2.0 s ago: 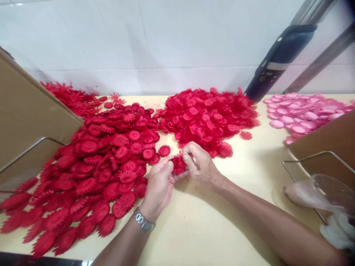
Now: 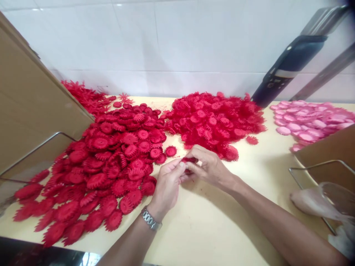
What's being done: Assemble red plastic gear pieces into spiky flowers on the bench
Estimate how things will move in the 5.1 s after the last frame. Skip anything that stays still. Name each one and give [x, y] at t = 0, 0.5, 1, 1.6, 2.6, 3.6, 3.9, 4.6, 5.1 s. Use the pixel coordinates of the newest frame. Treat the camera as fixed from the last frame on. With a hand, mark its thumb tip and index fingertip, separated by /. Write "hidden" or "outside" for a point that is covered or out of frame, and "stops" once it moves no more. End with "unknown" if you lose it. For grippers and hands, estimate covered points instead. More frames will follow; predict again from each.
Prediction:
stack of red spiky flower pieces: [187, 166] [187, 164] [186, 160] [183, 162] [187, 164] [184, 161] [180, 160] [176, 160] [174, 161]
left hand: [188, 162]/[194, 161] [190, 164]/[193, 162] [188, 161]/[187, 162] [187, 162]/[192, 162] [189, 163]/[190, 169] [181, 158]/[185, 160] [179, 159]/[185, 155] [172, 155]/[172, 157] [168, 156]/[169, 156]
right hand: [185, 163]/[186, 166] [190, 159]/[183, 156] [198, 150]/[197, 153] [189, 160]/[190, 161] [191, 159]/[191, 165] [192, 159]/[194, 161] [185, 161]/[185, 161] [189, 157]/[192, 163] [192, 160]/[196, 167]

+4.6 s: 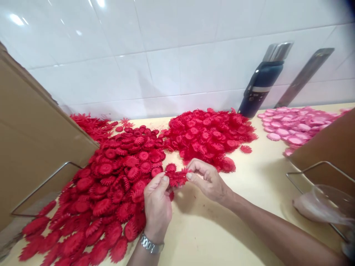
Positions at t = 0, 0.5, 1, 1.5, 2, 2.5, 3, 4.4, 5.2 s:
stack of red spiky flower pieces: [175, 178] [172, 180] [168, 183] [175, 178] [179, 169] [177, 171] [184, 174] [178, 172] [181, 173]
thin red flower layer: hidden hidden hidden [192, 166] [192, 164] [194, 164] [194, 170] [189, 172] [194, 174]
left hand: [171, 174]/[171, 175] [167, 175]/[168, 176] [155, 178]/[157, 182] [171, 174]/[173, 170] [193, 166]/[191, 167] [189, 166]/[187, 165] [196, 171]/[198, 171] [191, 166]/[189, 168] [195, 171]/[193, 172]
right hand: [186, 174]/[190, 180] [189, 177]/[193, 183] [194, 176]/[197, 184] [198, 163]/[195, 163] [195, 165]/[193, 165] [196, 163]/[202, 169] [192, 171]/[204, 173] [195, 170]/[194, 174] [194, 175]/[199, 177]

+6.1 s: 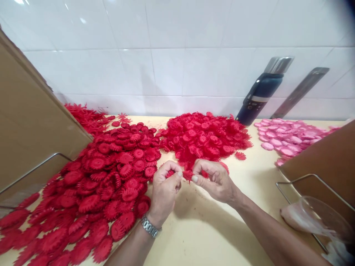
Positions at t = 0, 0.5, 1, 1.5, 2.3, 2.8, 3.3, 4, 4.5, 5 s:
stack of red spiky flower pieces: [170, 174] [172, 174] [177, 170] [181, 167] [178, 171] [177, 174] [183, 171] [179, 180] [182, 168] [180, 166]
thin red flower layer: [187, 175] [192, 171] [205, 171] hidden hidden hidden hidden hidden hidden hidden
left hand: [183, 172]/[180, 177] [185, 171]/[182, 169] [159, 156]/[154, 162] [180, 163]/[177, 170] [182, 166]/[181, 169] [180, 162]/[177, 176] [189, 168]/[186, 171] [183, 164]/[179, 177] [185, 167]/[184, 172] [178, 164]/[178, 163]
right hand: [191, 177]/[198, 182] [198, 173]/[205, 178] [205, 166]/[211, 174] [182, 173]/[177, 164] [191, 157]/[185, 156] [178, 174]/[182, 173] [213, 142]/[215, 133] [181, 174]/[186, 174] [187, 164]/[188, 169] [181, 170]/[185, 164]

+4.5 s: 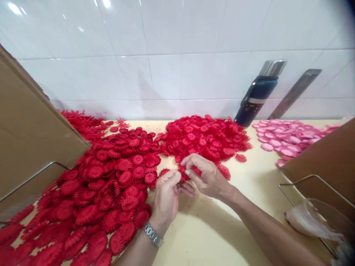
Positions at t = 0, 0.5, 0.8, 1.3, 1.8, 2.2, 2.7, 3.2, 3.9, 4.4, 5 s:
stack of red spiky flower pieces: [183, 174] [181, 171] [178, 169] [174, 175] hidden hidden hidden hidden [178, 184] [178, 180] [184, 181]
thin red flower layer: hidden hidden hidden [181, 180] [184, 175] [183, 171] [187, 170] [183, 165] hidden hidden hidden
left hand: [186, 173]/[185, 178] [179, 169]/[179, 169] [177, 172]/[177, 170] [172, 170]/[170, 171] [175, 171]/[175, 168] [183, 174]/[182, 179] [177, 171]/[178, 176] [181, 174]/[185, 175] [182, 169]/[181, 180] [179, 168]/[179, 181] [187, 174]/[185, 172]
right hand: [189, 169]/[190, 174] [182, 175]/[186, 169] [179, 174]/[186, 169] [182, 177]/[187, 183] [188, 173]/[191, 180] [185, 174]/[185, 174] [187, 165]/[193, 173] [184, 170]/[187, 175] [180, 177]/[190, 179] [184, 170]/[182, 169] [206, 148]/[202, 138]

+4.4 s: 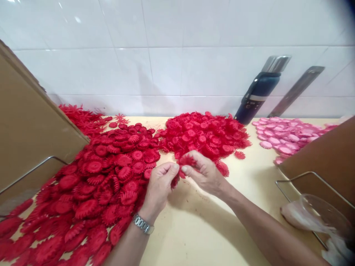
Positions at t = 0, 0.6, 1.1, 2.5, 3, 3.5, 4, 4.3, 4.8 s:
stack of red spiky flower pieces: [177, 176] [183, 177] hidden [179, 168] [182, 172] [180, 173] [178, 180] [178, 173] [180, 172]
left hand: [178, 164]/[178, 177] [186, 171]/[184, 169] [180, 165]/[178, 176] [183, 167]/[184, 164] [184, 168]/[174, 156] [181, 168]/[176, 176] [177, 164]/[177, 179] [176, 164]/[178, 176] [180, 166]/[179, 169]
right hand: [183, 167]/[181, 166] [205, 145]/[202, 135] [176, 179]/[181, 179] [183, 166]/[185, 170] [183, 164]/[185, 167] [185, 162]/[189, 173] [179, 175]/[184, 177] [188, 162]/[189, 167] [193, 157]/[192, 152]

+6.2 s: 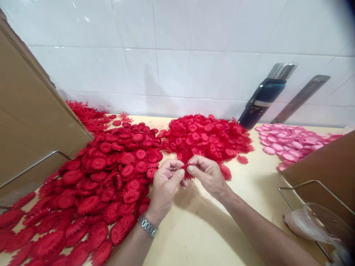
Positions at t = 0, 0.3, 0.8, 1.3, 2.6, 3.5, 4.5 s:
stack of red spiky flower pieces: [186, 172] [186, 170] [184, 171] [178, 165] [178, 168] [189, 168] [187, 177]
left hand: [187, 170]/[183, 168] [191, 173]/[188, 170] [185, 168]/[181, 172] [176, 164]/[174, 168] [178, 166]/[177, 161] [192, 169]/[189, 167] [186, 168]/[185, 176]
right hand: [188, 168]/[190, 171] [189, 164]/[194, 177] [187, 168]/[189, 170] [194, 165]/[194, 169] [218, 137]/[208, 145] [190, 167]/[192, 173] [187, 169]/[193, 179]

